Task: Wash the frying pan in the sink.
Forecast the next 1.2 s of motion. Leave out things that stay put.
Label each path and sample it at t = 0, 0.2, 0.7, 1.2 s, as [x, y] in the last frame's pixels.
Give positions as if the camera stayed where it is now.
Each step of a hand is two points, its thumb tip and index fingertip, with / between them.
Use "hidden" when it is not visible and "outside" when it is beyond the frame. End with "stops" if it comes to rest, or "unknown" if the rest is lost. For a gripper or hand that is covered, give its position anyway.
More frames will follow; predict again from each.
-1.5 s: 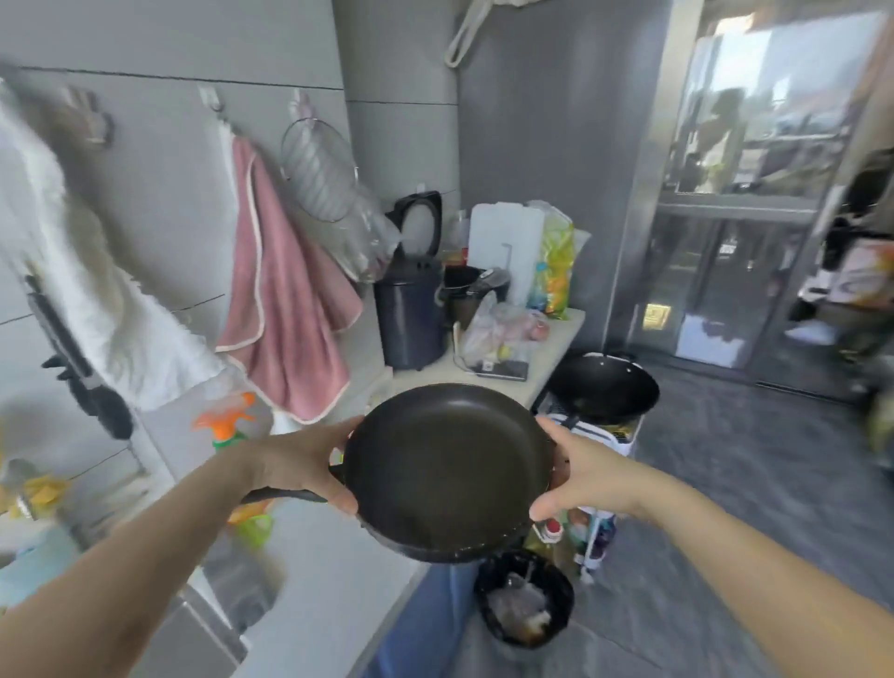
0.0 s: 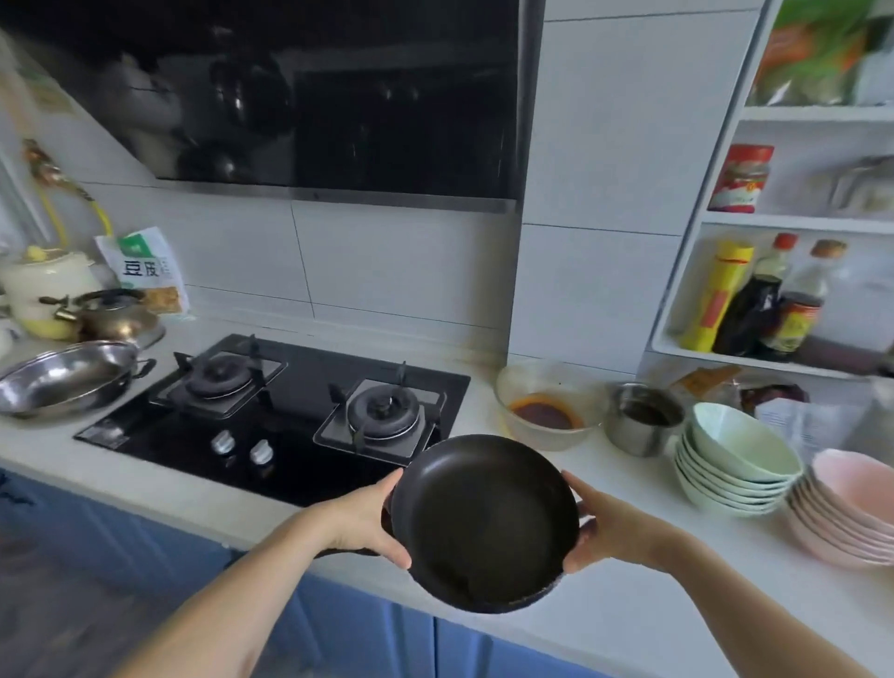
black frying pan: [483, 523] [493, 508] [501, 504] [501, 507]
left hand: [408, 573]/[421, 480] [434, 549]/[434, 461] [451, 543]/[442, 465] [453, 546]/[429, 473]
right hand: [565, 564]/[547, 470] [561, 546]/[551, 462] [565, 537]/[551, 461] [567, 540]/[550, 469]

